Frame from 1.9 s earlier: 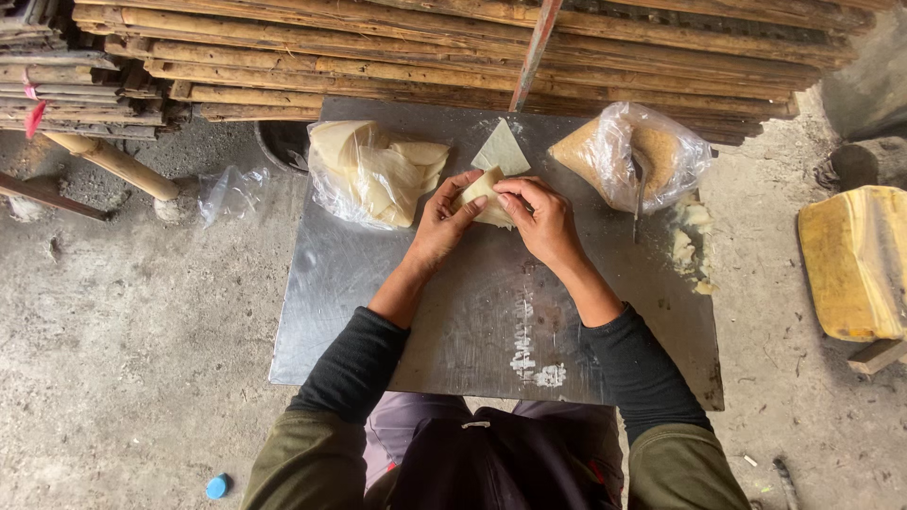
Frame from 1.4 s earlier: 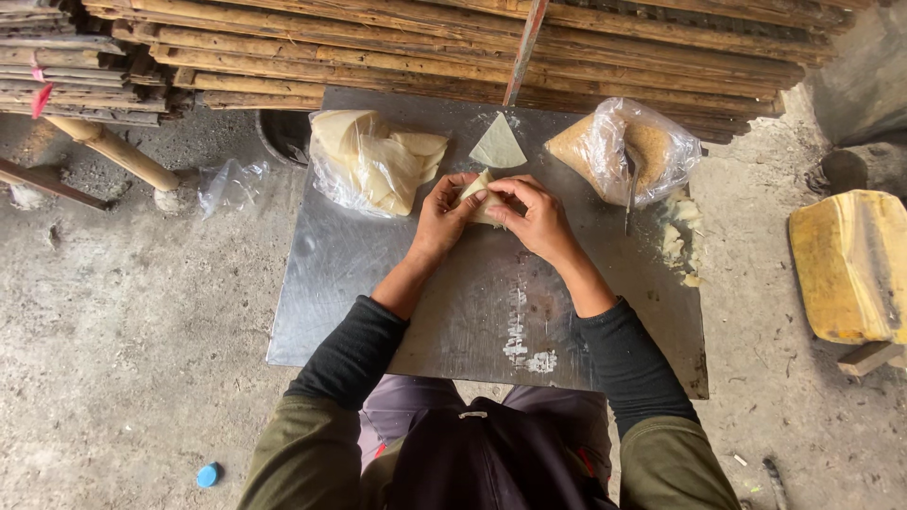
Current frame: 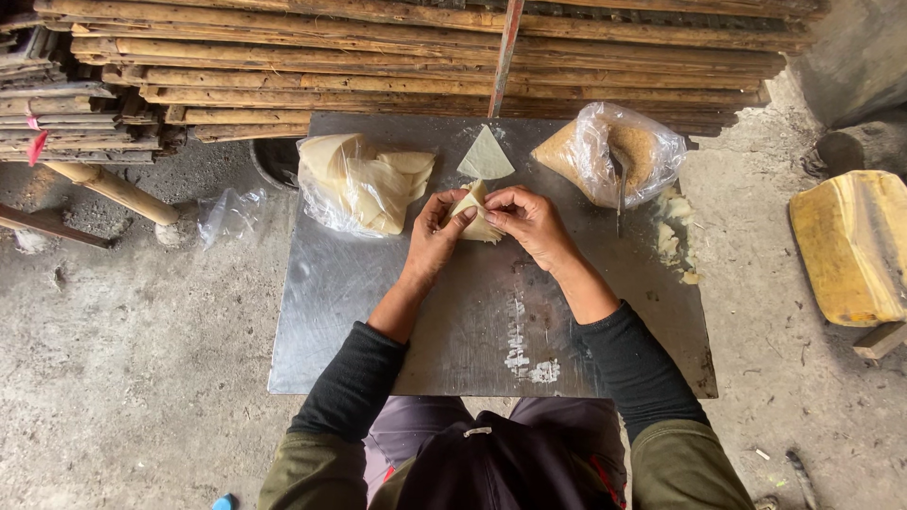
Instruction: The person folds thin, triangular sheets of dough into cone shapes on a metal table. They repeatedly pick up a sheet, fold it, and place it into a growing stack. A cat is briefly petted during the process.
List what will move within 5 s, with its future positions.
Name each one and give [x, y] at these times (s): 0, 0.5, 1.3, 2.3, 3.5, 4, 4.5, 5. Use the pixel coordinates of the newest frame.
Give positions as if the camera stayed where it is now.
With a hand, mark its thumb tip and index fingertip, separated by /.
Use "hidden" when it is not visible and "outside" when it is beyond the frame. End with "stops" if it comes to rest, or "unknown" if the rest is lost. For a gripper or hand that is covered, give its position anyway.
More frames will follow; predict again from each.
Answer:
bundle of triangular dough sheets: [475, 214] [476, 212] [477, 216] [475, 212] [470, 213] [476, 212] [477, 211] [456, 202]
thin triangular dough sheet: hidden hidden [505, 176] [483, 153] stops
thin triangular dough sheet: hidden hidden hidden hidden hidden hidden [497, 192] [499, 134]
left hand: [470, 211]/[466, 196] [472, 214]/[467, 196] [468, 209]/[464, 201] [467, 208]/[461, 198] [453, 203]/[462, 192] [475, 212]/[467, 195] [474, 209]/[464, 197] [440, 198]/[433, 191]
right hand: [490, 217]/[488, 210] [489, 218]/[491, 214] [519, 166]/[515, 166] [487, 172]/[479, 163] [486, 208]/[485, 197] [492, 206]/[487, 204] [514, 182]/[511, 182] [516, 132]/[511, 124]

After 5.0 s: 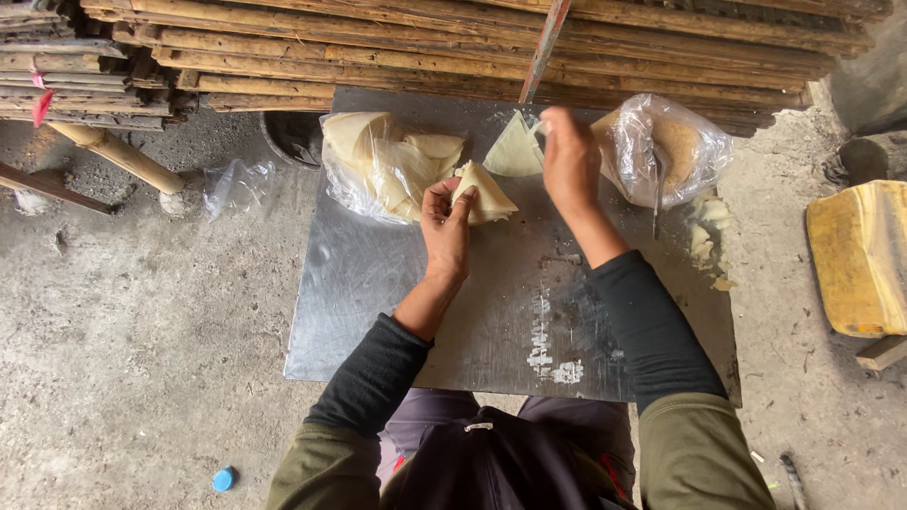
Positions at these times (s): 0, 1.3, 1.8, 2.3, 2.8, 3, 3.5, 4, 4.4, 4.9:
thin triangular dough sheet: [540, 129] [511, 149] [512, 150] [510, 155] [510, 155] [510, 155] [510, 155] [510, 155] [510, 155] hidden
thin triangular dough sheet: hidden hidden hidden hidden hidden hidden hidden [526, 180] [545, 122] [510, 157]
left hand: [468, 190]/[460, 183] [468, 190]/[459, 183] [470, 191]/[462, 184] [474, 191]/[467, 183] [476, 203]/[484, 177] [486, 204]/[487, 178] [493, 200]/[487, 182] [484, 202]/[482, 186] [465, 197]/[460, 183] [464, 198]/[459, 183]
right hand: [552, 126]/[548, 117] [520, 171]/[509, 162] [516, 179]/[503, 166] [536, 157]/[528, 148] [511, 195]/[511, 181] [506, 211]/[509, 186] [505, 210]/[512, 188] [535, 173]/[535, 171] [556, 123]/[553, 125] [513, 179]/[508, 172]

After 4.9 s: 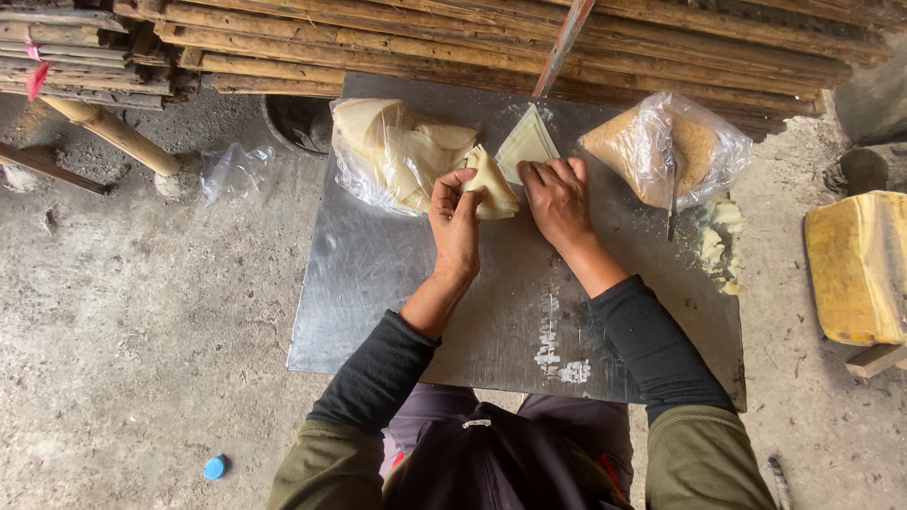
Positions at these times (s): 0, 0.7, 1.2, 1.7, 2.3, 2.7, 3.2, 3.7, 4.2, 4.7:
bundle of triangular dough sheets: [489, 186] [492, 185] [511, 194] [516, 198] [482, 181] [483, 181] [484, 184] [485, 184] [513, 187] [516, 192]
thin triangular dough sheet: hidden hidden hidden hidden [582, 139] [529, 157] [532, 159] [531, 163] [553, 166] [553, 166]
left hand: [476, 190]/[472, 174] [479, 190]/[477, 173] [506, 202]/[505, 177] [516, 203]/[509, 186] [469, 181]/[465, 170] [473, 184]/[468, 170] [474, 186]/[468, 171] [477, 186]/[471, 173] [506, 205]/[507, 175] [524, 208]/[514, 178]
right hand: [527, 172]/[522, 165] [524, 173]/[519, 162] [522, 209]/[529, 180] [536, 201]/[535, 188] [580, 140]/[578, 137] [521, 184]/[517, 177] [512, 191]/[509, 179] [519, 187]/[514, 177] [520, 207]/[529, 180] [540, 194]/[539, 183]

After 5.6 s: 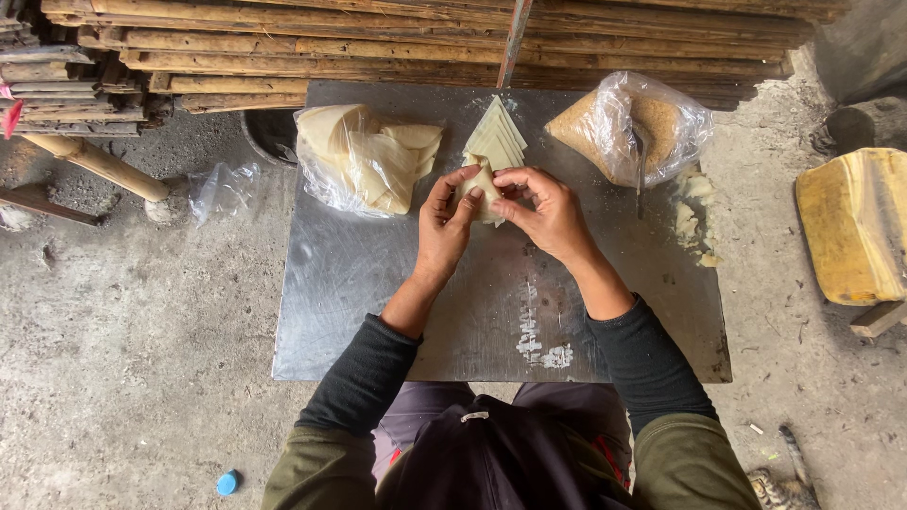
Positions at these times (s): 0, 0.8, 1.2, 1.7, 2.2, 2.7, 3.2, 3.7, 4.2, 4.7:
bundle of triangular dough sheets: [482, 190] [449, 175] [439, 171] [438, 171] [441, 173] [442, 173] [470, 171] [470, 179] stops
thin triangular dough sheet: hidden [544, 146] [543, 148] [481, 157] [485, 161] stops
left hand: [476, 191]/[475, 170] [430, 174]/[429, 157] [423, 173]/[422, 152] [423, 170]/[421, 152] [427, 174]/[425, 155] [426, 175]/[426, 157] [466, 191]/[466, 162] [471, 192]/[468, 166] [477, 190]/[469, 171] [479, 193]/[472, 171]
right hand: [493, 203]/[495, 182] [577, 132]/[575, 130] [560, 127]/[558, 123] [494, 171]/[489, 162] [483, 191]/[476, 178] [481, 196]/[478, 182] [482, 196]/[487, 171] [490, 188]/[490, 177] [491, 191]/[490, 185] [496, 185]/[493, 183]

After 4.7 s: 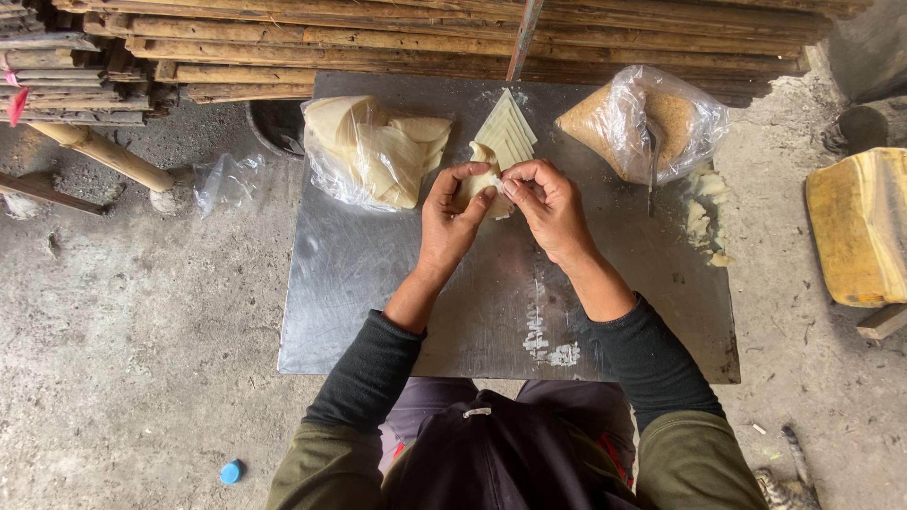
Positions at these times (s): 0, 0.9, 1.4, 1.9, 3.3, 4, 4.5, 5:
bundle of triangular dough sheets: [483, 183] [482, 186] [446, 165] [444, 169] [452, 169] [474, 177] [482, 181] [443, 166]
thin triangular dough sheet: [499, 184] [508, 179] [543, 146] [501, 178] stops
thin triangular dough sheet: hidden hidden hidden hidden hidden hidden [508, 176] [544, 159]
left hand: [490, 191]/[484, 169] [480, 192]/[476, 172] [431, 168]/[426, 150] [433, 170]/[427, 149] [440, 172]/[437, 151] [475, 181]/[470, 161] [487, 187]/[481, 168] [432, 164]/[426, 149]
right hand: [508, 183]/[504, 181] [512, 177]/[513, 179] [537, 150]/[535, 146] [499, 205]/[494, 193] [492, 210]/[487, 201] [495, 199]/[499, 180] [515, 182]/[512, 182] [571, 148]/[566, 143]

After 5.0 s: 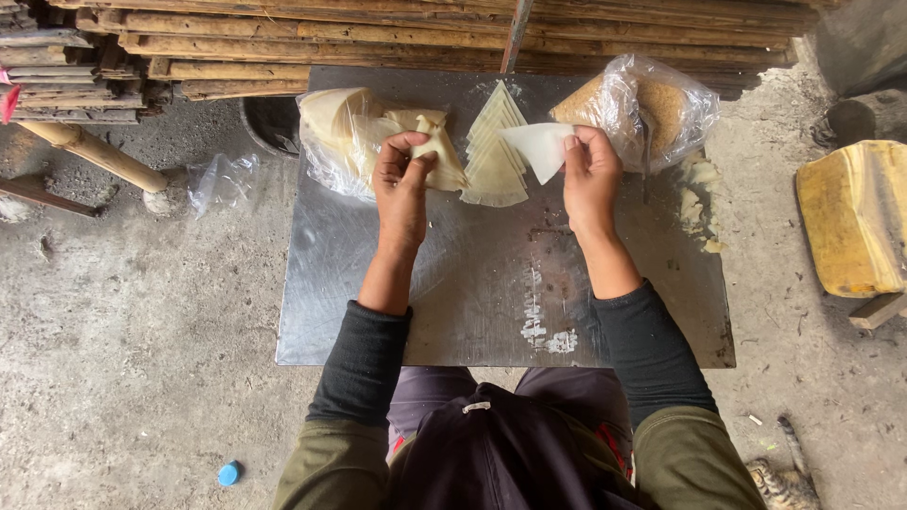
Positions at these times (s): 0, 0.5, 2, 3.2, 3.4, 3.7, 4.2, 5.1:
bundle of triangular dough sheets: [439, 157] [436, 156] [441, 155] [485, 172] [481, 173] [444, 155] [443, 157] [455, 162]
thin triangular dough sheet: [540, 147] [491, 181] [497, 178] [496, 200] [496, 200] [496, 200] hidden hidden
thin triangular dough sheet: hidden hidden hidden [509, 172] [524, 167] [552, 144] [493, 191] [490, 201]
left hand: [428, 155]/[422, 140] [424, 154]/[418, 138] [431, 157]/[426, 138] [490, 183]/[487, 163] [479, 180]/[476, 159] [436, 154]/[431, 134] [434, 156]/[428, 135] [452, 162]/[446, 141]
right hand: [567, 137]/[562, 133] [509, 176]/[507, 171] [494, 210]/[489, 198] [509, 181]/[509, 175] [538, 161]/[537, 163] [575, 139]/[574, 134] [499, 205]/[493, 191] [503, 191]/[506, 183]

